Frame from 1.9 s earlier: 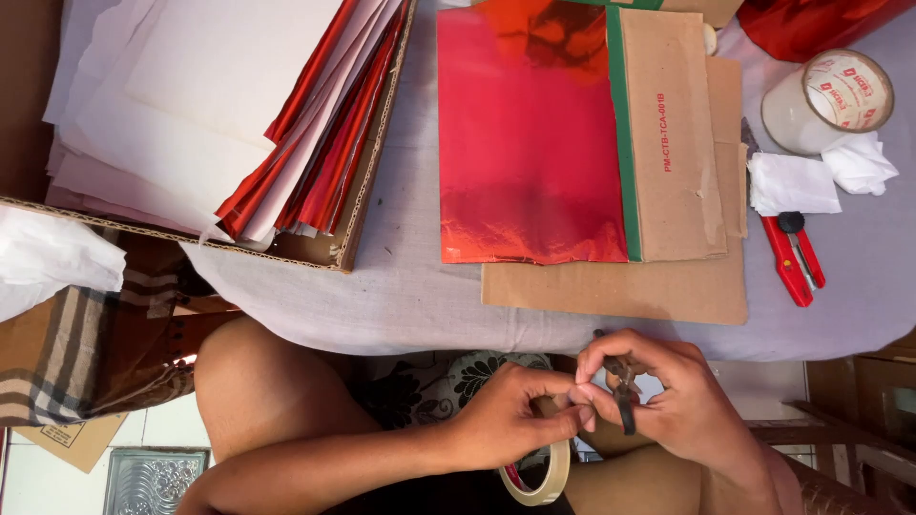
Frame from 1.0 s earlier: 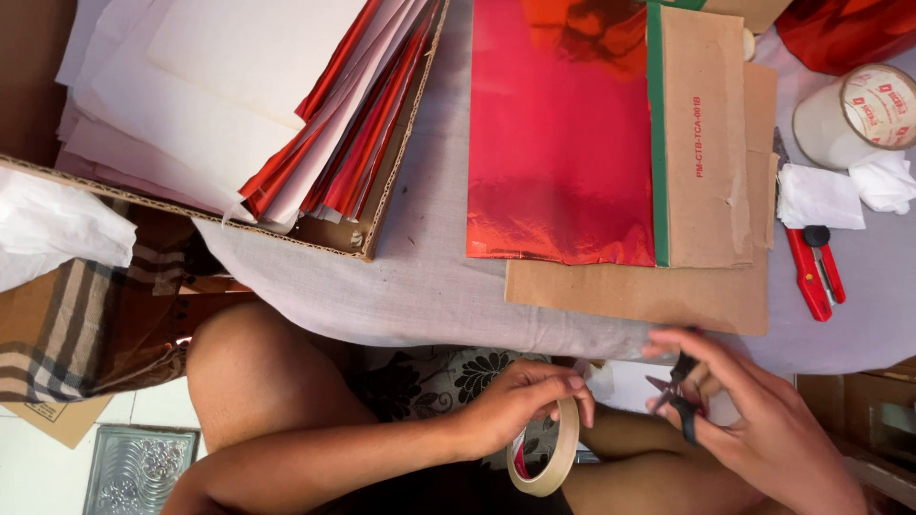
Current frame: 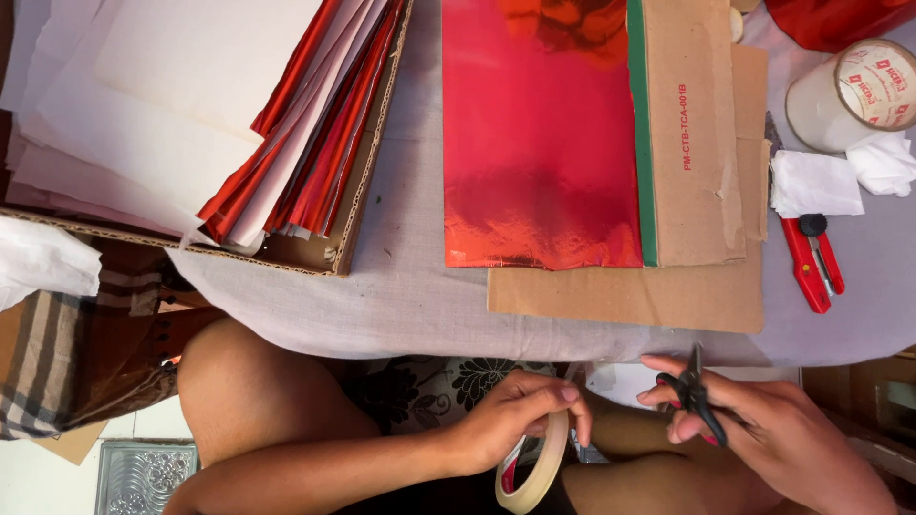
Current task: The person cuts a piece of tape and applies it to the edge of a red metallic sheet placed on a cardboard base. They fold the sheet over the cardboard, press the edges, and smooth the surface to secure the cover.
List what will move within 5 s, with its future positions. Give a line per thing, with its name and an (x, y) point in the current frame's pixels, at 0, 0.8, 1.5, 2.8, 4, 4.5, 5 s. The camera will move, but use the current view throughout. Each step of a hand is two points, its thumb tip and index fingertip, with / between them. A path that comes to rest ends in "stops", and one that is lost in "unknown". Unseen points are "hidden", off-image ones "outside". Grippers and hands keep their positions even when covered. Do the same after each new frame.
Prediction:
black and pink scissors: (694, 393) (640, 430) (616, 419) (708, 441) (759, 456) (687, 434) (678, 433)
narrow roll of clear tape: (532, 458) (538, 451) (523, 456) (574, 476) (593, 455) (589, 454) (585, 453)
left hand: (580, 389)/(584, 442) (578, 390)/(584, 440) (567, 395)/(570, 442) (635, 495)/(605, 436) (636, 393)/(639, 437) (629, 395)/(636, 440) (628, 396)/(630, 440)
right hand: (693, 411)/(668, 420) (646, 475)/(683, 453) (608, 463)/(662, 448) (638, 424)/(663, 427) (733, 478)/(725, 458) (681, 469)/(726, 467) (672, 471)/(727, 462)

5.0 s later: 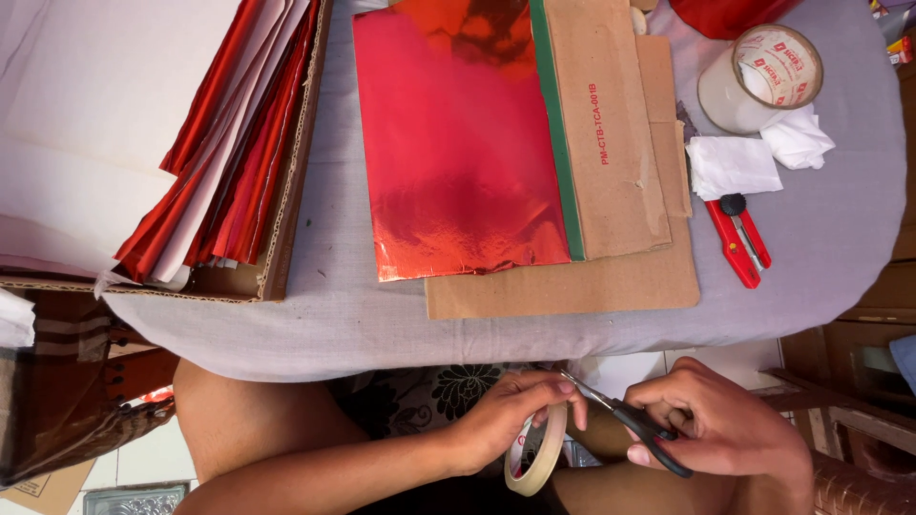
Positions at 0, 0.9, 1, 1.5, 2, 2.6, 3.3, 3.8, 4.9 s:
black and pink scissors: (630, 418) (611, 407) (597, 408) (547, 363) (533, 352) (597, 357) (562, 418) (553, 415) (726, 230)
narrow roll of clear tape: (537, 446) (521, 468) (507, 465) (446, 441) (453, 440) (449, 456) (446, 462) (442, 465) (493, 478)
left hand: (573, 386)/(580, 429) (564, 456)/(563, 446) (549, 456)/(550, 442) (491, 402)/(485, 403) (487, 387)/(495, 390) (481, 394)/(492, 417) (482, 389)/(482, 430) (479, 399)/(479, 435) (526, 508)/(518, 446)
right hand: (626, 456)/(677, 441) (554, 419)/(561, 396) (540, 418)/(547, 401) (489, 354)/(496, 358) (491, 342)/(484, 346) (586, 391)/(566, 334) (552, 469)/(603, 436) (538, 458)/(581, 445) (727, 270)/(737, 260)

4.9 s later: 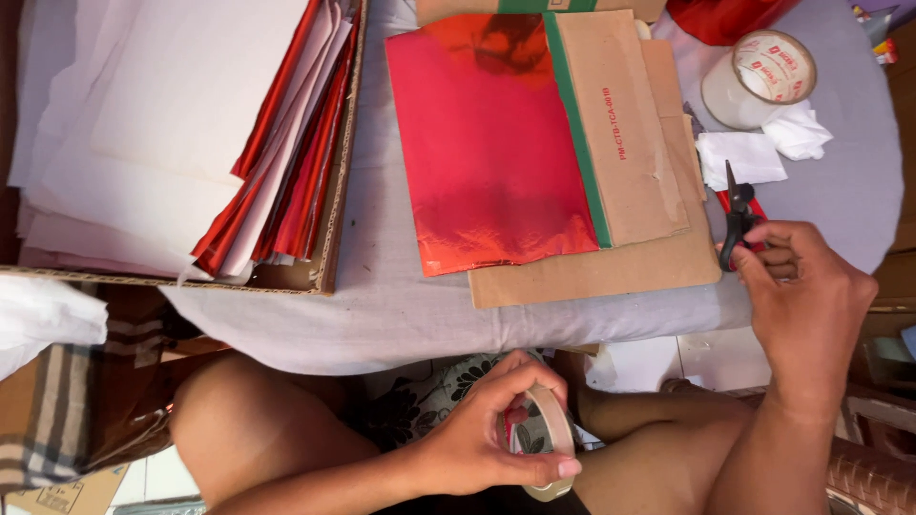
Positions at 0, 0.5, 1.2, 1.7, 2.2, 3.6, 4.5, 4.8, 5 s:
narrow roll of clear tape: (541, 442) (558, 460) (541, 463) (550, 443) (620, 350) (741, 164) stops
red metallic sheet wrapped around cardboard: (532, 140) (532, 140) (532, 140) (532, 140) (532, 140) (532, 140) (536, 140) (537, 140) (550, 136)
piece of clear tape: hidden hidden hidden (592, 400) (700, 315) (822, 217) (613, 346) (689, 313) (695, 287)
left hand: (574, 468)/(561, 414) (587, 495)/(597, 424) (580, 496)/(590, 427) (587, 485)/(577, 387) (630, 425)/(681, 311) (746, 212)/(749, 160) (573, 316)/(562, 320) (567, 338)/(571, 321) (476, 209)/(492, 169)
right hand: (742, 251)/(751, 241) (586, 409)/(557, 388) (590, 418)/(560, 406) (620, 406)/(607, 400) (722, 311)/(741, 308) (844, 210)/(862, 206) (628, 347)/(632, 354) (702, 309)/(704, 308) (719, 280)/(718, 273)

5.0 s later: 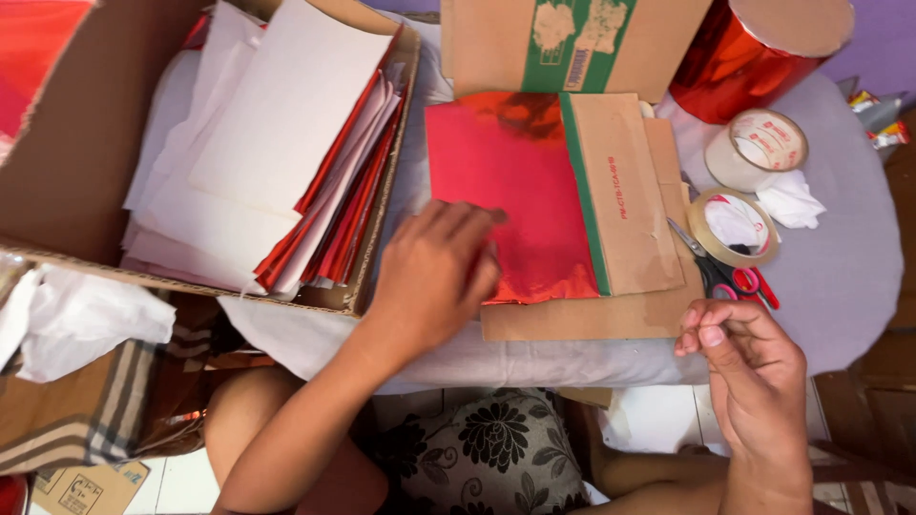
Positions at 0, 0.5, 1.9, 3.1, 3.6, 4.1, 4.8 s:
red metallic sheet wrapped around cardboard: (551, 197) (538, 200) stops
piece of clear tape: (684, 338) (634, 301) (551, 307) (520, 304) (516, 305) (515, 309) (517, 316)
left hand: (486, 254)/(502, 221) (516, 311)/(523, 257) (483, 298)/(505, 290) (489, 301)/(510, 297) (490, 305)/(516, 301) (489, 305)/(514, 298) (483, 298)/(516, 296)
right hand: (706, 332)/(706, 326) (652, 302)/(649, 296) (575, 315)/(578, 309) (538, 309)/(538, 304) (531, 311)/(532, 308) (529, 316)/(526, 315) (525, 329)/(523, 330)

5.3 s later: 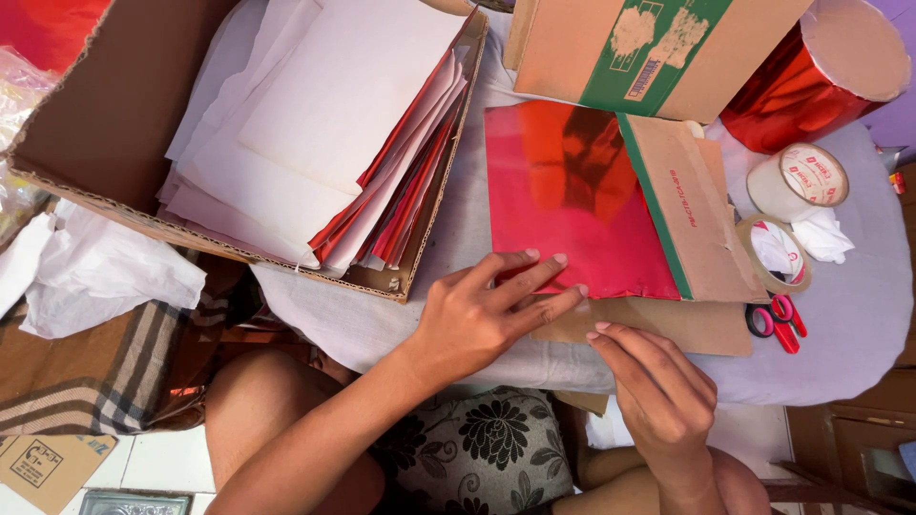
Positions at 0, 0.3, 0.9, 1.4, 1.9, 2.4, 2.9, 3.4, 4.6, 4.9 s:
red metallic sheet wrapped around cardboard: (613, 203) (616, 204) (623, 206) (633, 208) (638, 204) (658, 213) (659, 214) (664, 219) (611, 199) (597, 204)
piece of clear tape: (587, 316) (596, 313) (591, 310) (594, 300) (609, 294) hidden hidden hidden (640, 329) (620, 369)
left hand: (545, 288)/(583, 289) (555, 288)/(589, 289) (546, 290)/(594, 293) (558, 290)/(597, 275) (586, 285)/(611, 275) (583, 300)/(623, 285) (588, 303)/(614, 290) (613, 316)/(629, 303) (558, 273)/(584, 268) (552, 289)/(569, 288)
right hand: (611, 337)/(595, 338) (645, 330)/(633, 328) (600, 322)/(586, 318) (593, 314)/(647, 301) (604, 309)/(665, 289) (613, 301)/(656, 281) (604, 298)/(640, 282) (622, 270)/(643, 274) (657, 337)/(654, 331) (639, 376)/(632, 360)

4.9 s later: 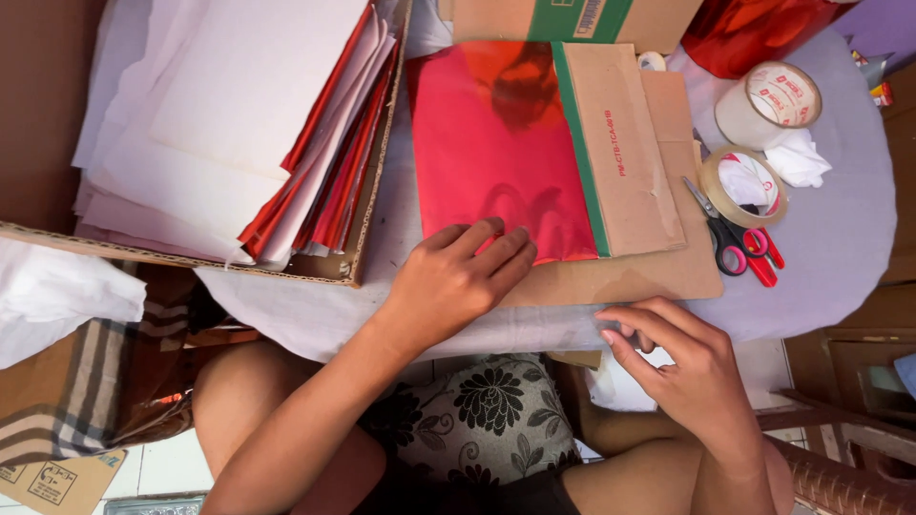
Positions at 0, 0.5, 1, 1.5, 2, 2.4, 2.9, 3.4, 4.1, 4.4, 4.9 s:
red metallic sheet wrapped around cardboard: (541, 154) (549, 157) (546, 157) (544, 164) (544, 164) (544, 164) (544, 164) (537, 163) (550, 161) (620, 177) (832, 218)
piece of clear tape: (588, 326) (588, 349) (663, 326) (586, 347) (563, 338) (572, 342) (569, 333) (617, 269) (585, 256) hidden hidden
left hand: (508, 252)/(526, 249) (525, 265)/(540, 261) (520, 266)/(538, 260) (580, 357)/(587, 303) (547, 333)/(562, 303) (559, 367)/(555, 376) (562, 367)/(566, 367) (529, 298)/(511, 226) (507, 261)/(526, 253) (538, 265)/(583, 240) (446, 248)/(731, 180)
right hand: (608, 331)/(599, 315) (587, 343)/(604, 334) (675, 330)/(681, 327) (604, 344)/(604, 343) (579, 347)/(584, 340) (611, 315)/(570, 317) (589, 326)/(587, 325) (621, 283)/(640, 246) (587, 258)/(644, 246) (676, 227)/(778, 248) (847, 172)/outside

